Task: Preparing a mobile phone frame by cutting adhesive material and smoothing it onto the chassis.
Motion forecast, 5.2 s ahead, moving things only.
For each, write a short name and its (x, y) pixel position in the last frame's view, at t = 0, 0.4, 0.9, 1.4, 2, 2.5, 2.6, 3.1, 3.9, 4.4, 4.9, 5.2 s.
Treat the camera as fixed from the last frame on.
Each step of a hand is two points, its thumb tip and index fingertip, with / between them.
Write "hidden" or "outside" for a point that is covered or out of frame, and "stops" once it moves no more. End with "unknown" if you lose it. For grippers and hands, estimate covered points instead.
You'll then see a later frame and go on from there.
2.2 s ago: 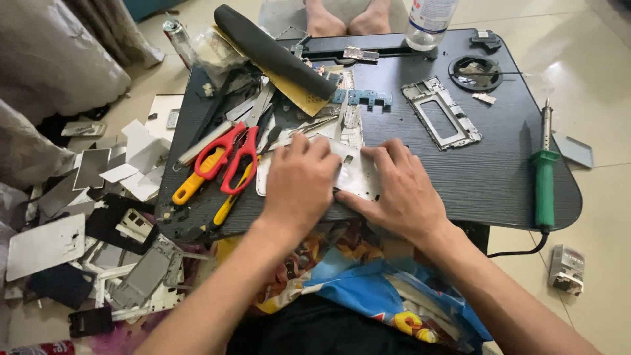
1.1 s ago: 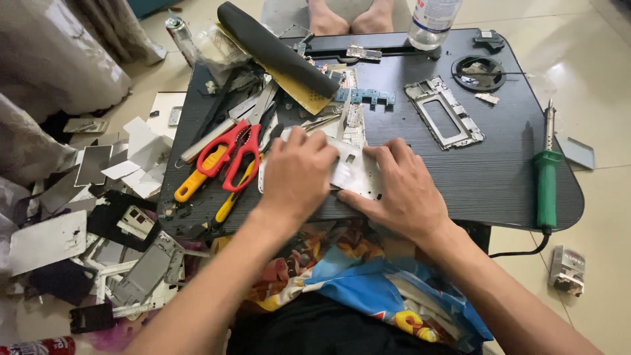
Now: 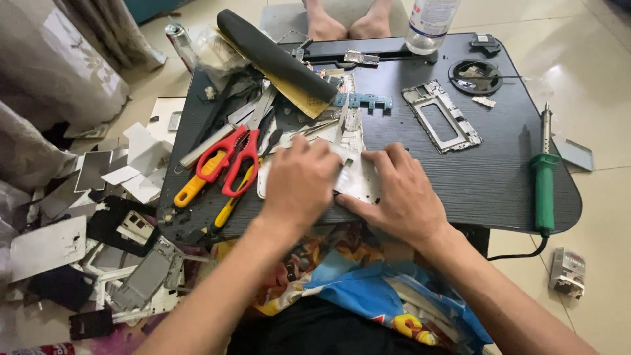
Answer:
left hand: (325, 166)/(332, 165) (316, 160)/(320, 159) (303, 143)/(312, 143) (326, 166)/(330, 170) (315, 173)/(318, 175) (314, 156)/(317, 157) (310, 169)/(311, 171) (313, 153)/(316, 155) (307, 185)/(305, 187) (317, 154)/(320, 156) (309, 181)/(309, 182) (306, 175)/(307, 174)

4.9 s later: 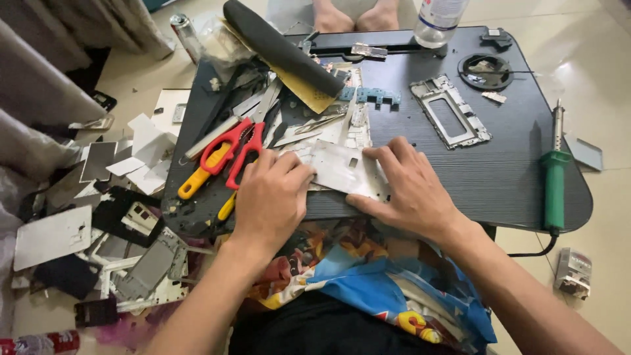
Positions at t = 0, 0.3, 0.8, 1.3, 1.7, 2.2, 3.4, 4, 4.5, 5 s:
left hand: (311, 177)/(311, 177) (308, 170)/(309, 169) (309, 154)/(313, 155) (307, 160)/(308, 162) (313, 146)/(314, 149) (307, 146)/(309, 148) (319, 165)/(320, 164) (312, 161)/(315, 160) (306, 159)/(316, 159) (308, 155)/(315, 156)
right hand: (350, 199)/(367, 152) (351, 198)/(368, 151) (348, 199)/(366, 151) (350, 199)/(365, 151) (350, 200)/(365, 151) (348, 199)/(365, 151) (327, 189)/(342, 145) (322, 191)/(340, 147) stops

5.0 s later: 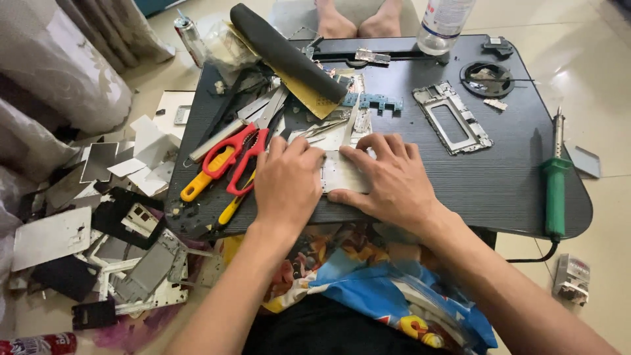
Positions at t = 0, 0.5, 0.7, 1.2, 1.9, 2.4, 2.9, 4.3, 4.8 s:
silver metal phone chassis plate: (359, 172) (349, 169) (353, 171) (355, 172) (345, 169) (345, 169) (345, 170) stops
left hand: (313, 158)/(320, 159) (308, 159)/(311, 158) (324, 162)/(327, 167) (326, 164)/(330, 166) (313, 153)/(315, 152) (301, 151)/(309, 147) (321, 151)/(321, 154) (328, 143)/(320, 143) (331, 147)/(334, 150)
right hand: (327, 197)/(343, 151) (331, 198)/(345, 146) (333, 201)/(344, 149) (332, 199)/(346, 152) (345, 192)/(363, 146) (342, 194)/(365, 151) (342, 193)/(363, 152) (348, 194)/(373, 154) (347, 195)/(370, 155)

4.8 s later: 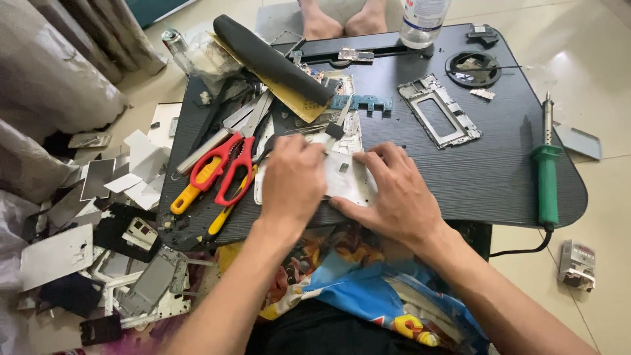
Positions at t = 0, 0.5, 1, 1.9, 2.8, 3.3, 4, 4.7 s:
left hand: (317, 153)/(321, 155) (315, 155)/(319, 157) (319, 155)/(321, 156) (321, 153)/(321, 153) (334, 164)/(333, 168) (329, 168)/(330, 169) (313, 153)/(312, 155) (305, 150)/(308, 151)

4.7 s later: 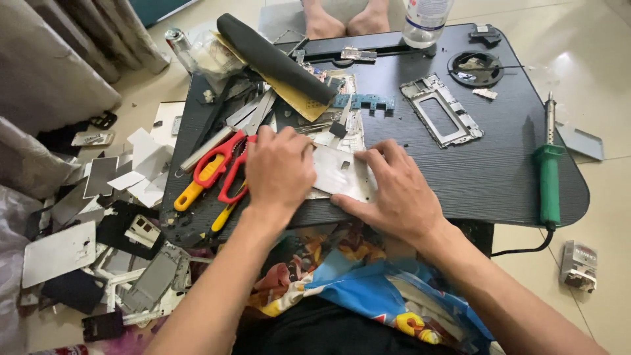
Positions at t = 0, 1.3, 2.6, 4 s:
left hand: (307, 147)/(310, 148) (337, 154)/(338, 155) (320, 150)/(319, 149) (342, 170)/(343, 171)

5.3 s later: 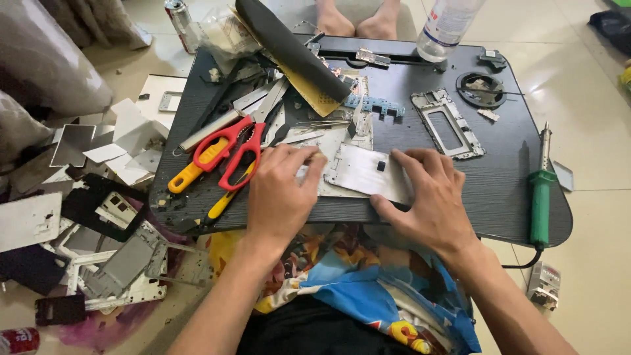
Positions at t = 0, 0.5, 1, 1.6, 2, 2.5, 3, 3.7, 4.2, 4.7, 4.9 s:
small piece of sandpaper: (303, 172) (345, 187) (348, 169) (346, 171) (344, 165) hidden hidden (347, 179) (348, 156) (342, 164) (342, 159)
left hand: (323, 156)/(318, 150) (347, 193)/(347, 190) (345, 175)/(346, 175) (345, 181)/(342, 185) (341, 175)/(344, 174) (342, 187)/(342, 188) (336, 154)/(336, 158) (344, 185)/(344, 183) (349, 164)/(347, 163) (341, 172)/(340, 173) (342, 167)/(339, 168)
right hand: (373, 200)/(393, 152) (354, 192)/(372, 150) (354, 195)/(370, 151) (356, 192)/(373, 149) (357, 193)/(372, 151) (359, 193)/(373, 150) (354, 205)/(374, 151) (370, 200)/(392, 157) (369, 204)/(386, 156) stops

